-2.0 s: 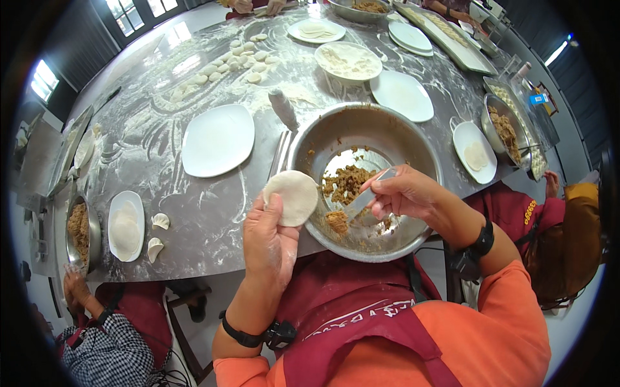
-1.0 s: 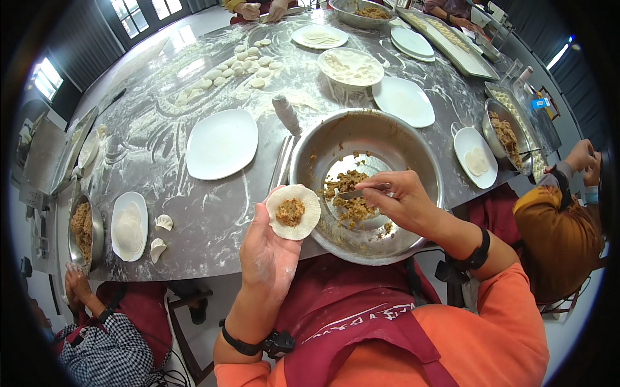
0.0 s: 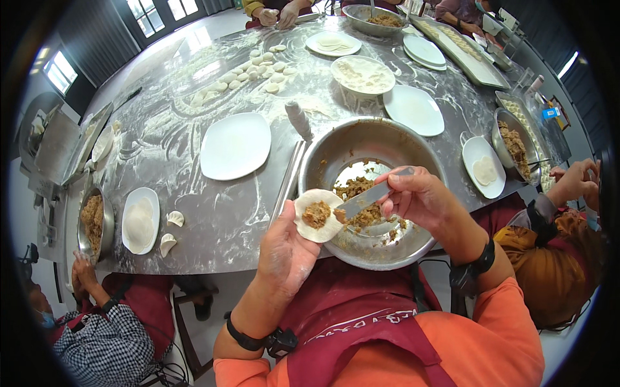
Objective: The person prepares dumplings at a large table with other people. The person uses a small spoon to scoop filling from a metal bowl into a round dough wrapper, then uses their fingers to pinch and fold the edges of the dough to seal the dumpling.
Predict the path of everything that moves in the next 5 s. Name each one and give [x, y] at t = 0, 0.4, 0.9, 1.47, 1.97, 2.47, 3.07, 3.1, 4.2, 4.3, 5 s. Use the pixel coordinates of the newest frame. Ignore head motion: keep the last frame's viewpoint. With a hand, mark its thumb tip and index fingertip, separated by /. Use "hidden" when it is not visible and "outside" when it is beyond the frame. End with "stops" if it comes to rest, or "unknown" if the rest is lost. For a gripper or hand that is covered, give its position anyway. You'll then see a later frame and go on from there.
round dough wrapper / dumpling: [319, 216] [345, 210] [338, 233] [346, 242] [366, 234] [371, 223] [419, 246] [423, 251] [368, 246] [363, 243] [365, 241]
flat metal filling spoon: [369, 196] [359, 226] [364, 256] [391, 227] [404, 225] [442, 186] hidden hidden [403, 210] stops
left hand: [270, 189]/[301, 181] [290, 185]/[323, 176] [279, 205]/[319, 193] [286, 212]/[331, 201] [307, 200]/[352, 194] [323, 191]/[358, 185] [360, 203]/[401, 199] [370, 205]/[408, 202] [366, 244]/[358, 214] [361, 240]/[353, 213] [360, 240]/[351, 214]
right hand: [377, 173]/[360, 177] [363, 245]/[356, 239] [371, 271]/[364, 267] [401, 210]/[383, 209] [417, 201]/[403, 199] [445, 174]/[437, 173] [428, 255]/[437, 241] [430, 259]/[440, 247] [371, 241]/[370, 225] [369, 237]/[368, 222] [369, 233]/[370, 221]

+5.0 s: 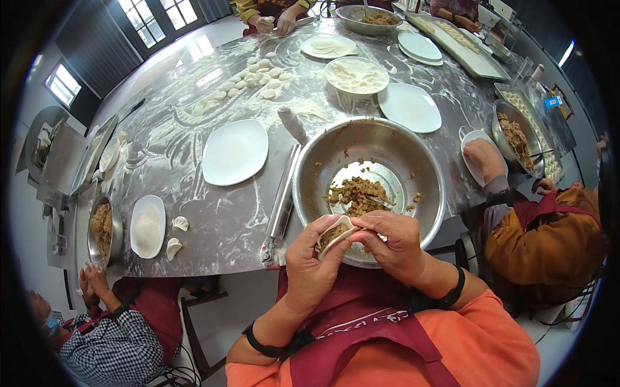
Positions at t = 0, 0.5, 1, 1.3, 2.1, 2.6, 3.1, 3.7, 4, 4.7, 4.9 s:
round dough wrapper / dumpling: [334, 235] [335, 246] [339, 237] [342, 246] [346, 239] [335, 240] [335, 238] [329, 256] [330, 242] [330, 239] [322, 246]
left hand: [331, 233]/[321, 209] [337, 240]/[325, 215] [332, 233]/[324, 207] [335, 241]/[333, 217] [335, 240]/[335, 214] [328, 234]/[318, 204] [333, 241]/[322, 205] [323, 248]/[324, 209] [324, 248]/[313, 206] [324, 254]/[304, 207] [313, 251]/[290, 205]
right hand: [337, 227]/[337, 215] [338, 232]/[339, 223] [338, 228]/[338, 214] [338, 233]/[343, 224] [337, 233]/[341, 224] [332, 231]/[331, 221] [335, 235]/[337, 226] [320, 250]/[323, 241] [317, 243]/[321, 232] [312, 239]/[314, 231] [303, 249]/[305, 243]

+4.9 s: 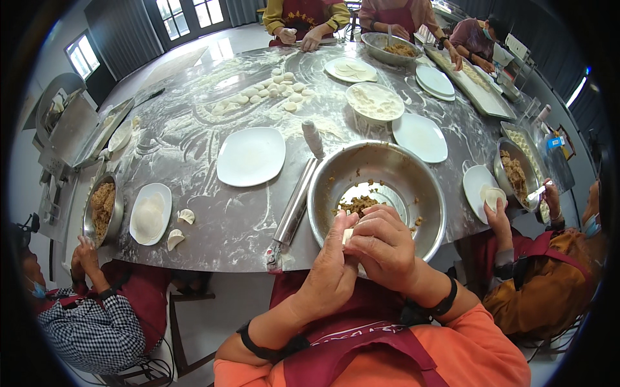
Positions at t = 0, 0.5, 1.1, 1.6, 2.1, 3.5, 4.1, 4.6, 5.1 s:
round dough wrapper / dumpling: [349, 237] hidden hidden [339, 240] [353, 240] [357, 239] [358, 248] stops
left hand: [336, 244]/[323, 200] [335, 253]/[339, 231] [324, 244]/[318, 211] [345, 238]/[331, 205] [383, 236]/[371, 202] [328, 205]/[371, 207] [320, 196]/[367, 215] stops
right hand: [333, 238]/[338, 230] [317, 268]/[301, 248] [301, 264]/[293, 247] [324, 253]/[319, 234] [360, 247]/[357, 218] [357, 244]/[355, 221] [352, 249]/[344, 236] [348, 254]/[337, 246] [357, 257]/[338, 226]

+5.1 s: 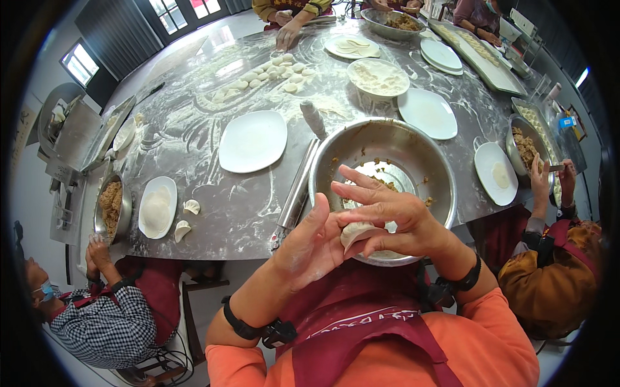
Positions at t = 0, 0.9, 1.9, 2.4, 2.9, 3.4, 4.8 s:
round dough wrapper / dumpling: [361, 235] [269, 238] [192, 179] stops
left hand: [300, 178]/[363, 197] [209, 260]/[203, 236] [153, 175]/[155, 169] [144, 168]/[144, 153] [195, 199]/[192, 198] [203, 174]/[200, 174] [194, 161]/[190, 161]
right hand: [349, 248]/[324, 213] [282, 278]/[284, 206] [237, 198]/[242, 168] [361, 189]/[366, 154] [467, 207]/[462, 208] [423, 158]/[433, 161] [413, 137]/[425, 141]

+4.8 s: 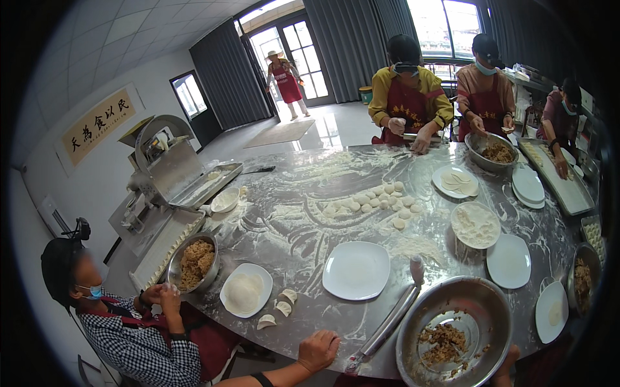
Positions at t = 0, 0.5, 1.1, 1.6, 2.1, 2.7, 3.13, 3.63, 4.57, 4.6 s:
left hand: [322, 331]/[318, 330] [322, 333]/[318, 332] [324, 332]/[320, 330] [331, 324]/[329, 323] [319, 334]/[317, 333] [348, 329]/[346, 328] [362, 325]/[360, 324] [373, 314]/[371, 314] [304, 269]/[303, 268] [306, 268]/[304, 268]
right hand: [477, 335]/[484, 338] [478, 337]/[484, 340] [481, 337]/[487, 340] [472, 337]/[478, 339] [438, 338]/[444, 340] [430, 327]/[435, 330] [431, 323]/[435, 325] [432, 315]/[436, 317] [368, 276]/[372, 280] [370, 275]/[374, 279]

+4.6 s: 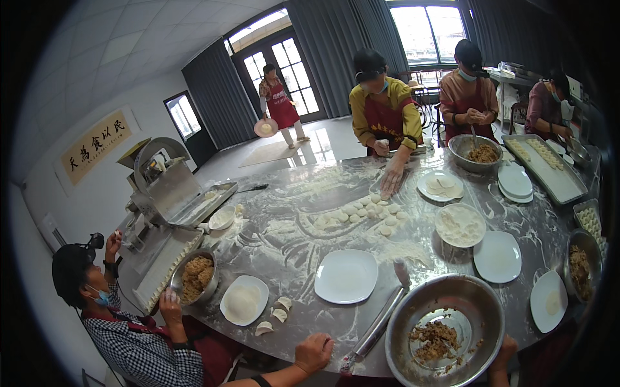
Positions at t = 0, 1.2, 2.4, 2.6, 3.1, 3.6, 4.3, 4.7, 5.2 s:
left hand: [315, 332]/[312, 330] outside unknown

